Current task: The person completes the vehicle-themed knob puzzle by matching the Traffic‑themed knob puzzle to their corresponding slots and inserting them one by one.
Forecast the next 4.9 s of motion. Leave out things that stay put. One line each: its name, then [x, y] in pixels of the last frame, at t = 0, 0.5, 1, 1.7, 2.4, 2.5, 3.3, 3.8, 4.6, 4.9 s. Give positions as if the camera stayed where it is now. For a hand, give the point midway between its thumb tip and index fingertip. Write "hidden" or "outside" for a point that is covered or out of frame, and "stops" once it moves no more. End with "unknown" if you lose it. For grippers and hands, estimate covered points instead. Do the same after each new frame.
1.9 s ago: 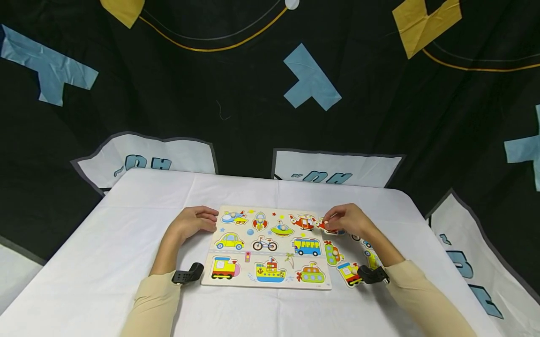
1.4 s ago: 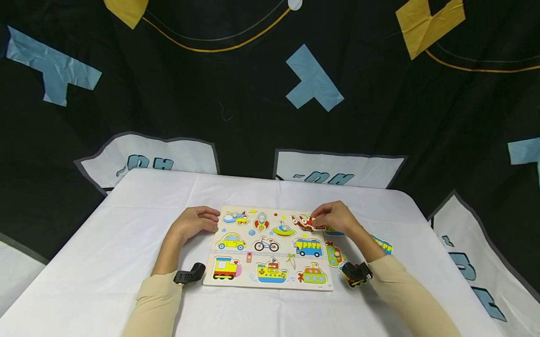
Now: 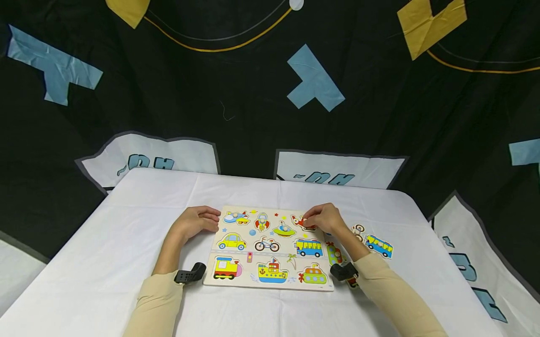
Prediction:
right hand: [298, 220] [297, 220] [297, 220] [310, 216] [325, 219] [326, 220] [337, 227] [350, 238] [370, 261] [369, 263]

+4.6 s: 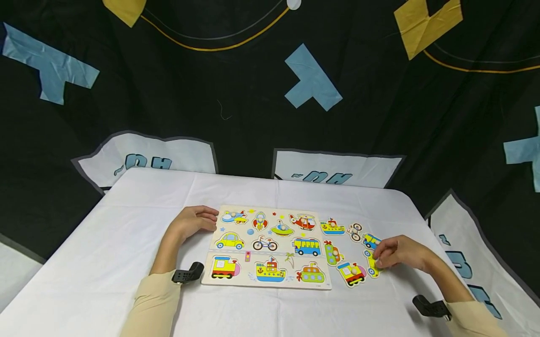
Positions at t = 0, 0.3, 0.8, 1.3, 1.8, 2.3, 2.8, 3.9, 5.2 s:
yellow car puzzle piece: [373, 263] [373, 263] [373, 263] [373, 264] [366, 252] [350, 239] [332, 230] [286, 228] [235, 237]
right hand: [367, 260] [367, 262] [365, 261] [366, 261] [357, 249] [340, 236] [322, 227] [277, 224] [233, 233]

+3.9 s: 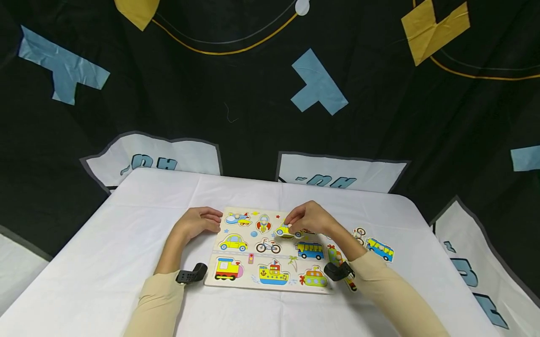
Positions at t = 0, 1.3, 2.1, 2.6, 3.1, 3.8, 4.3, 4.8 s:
yellow car puzzle piece: [289, 230] [239, 239] [232, 243] stops
right hand: [281, 226] [237, 234] [226, 240] [227, 241] [227, 241] [244, 229] [269, 220] [294, 214]

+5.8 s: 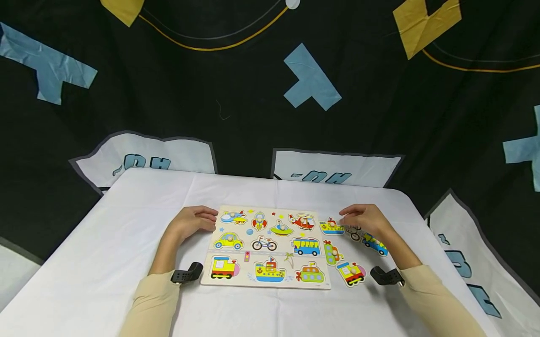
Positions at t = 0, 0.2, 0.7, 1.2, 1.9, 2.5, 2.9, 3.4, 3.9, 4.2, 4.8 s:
bicycle puzzle piece: [354, 232] [354, 232] [354, 232] [355, 231] [355, 232] [353, 232] [346, 228] [333, 226] [323, 226] [311, 229] [289, 233]
right hand: [332, 216] [339, 218] [344, 223] [344, 227] [343, 229] [344, 227] [337, 223] [325, 221] [312, 222] [301, 225] [279, 230]

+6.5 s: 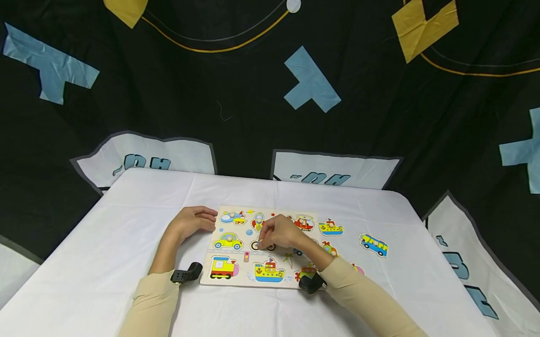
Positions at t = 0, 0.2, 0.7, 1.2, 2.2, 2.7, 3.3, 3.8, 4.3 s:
right hand: [254, 243] [254, 243] [255, 243] [268, 230] [320, 219] [346, 220] [362, 230] [364, 238] [364, 241]

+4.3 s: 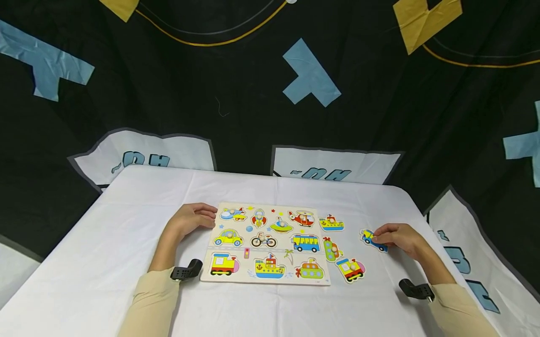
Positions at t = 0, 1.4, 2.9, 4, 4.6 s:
blue and yellow bus puzzle piece: [375, 240] [374, 239] [336, 235] [308, 242] [305, 243]
right hand: [365, 237] [365, 236] [327, 230] [300, 237] [297, 240]

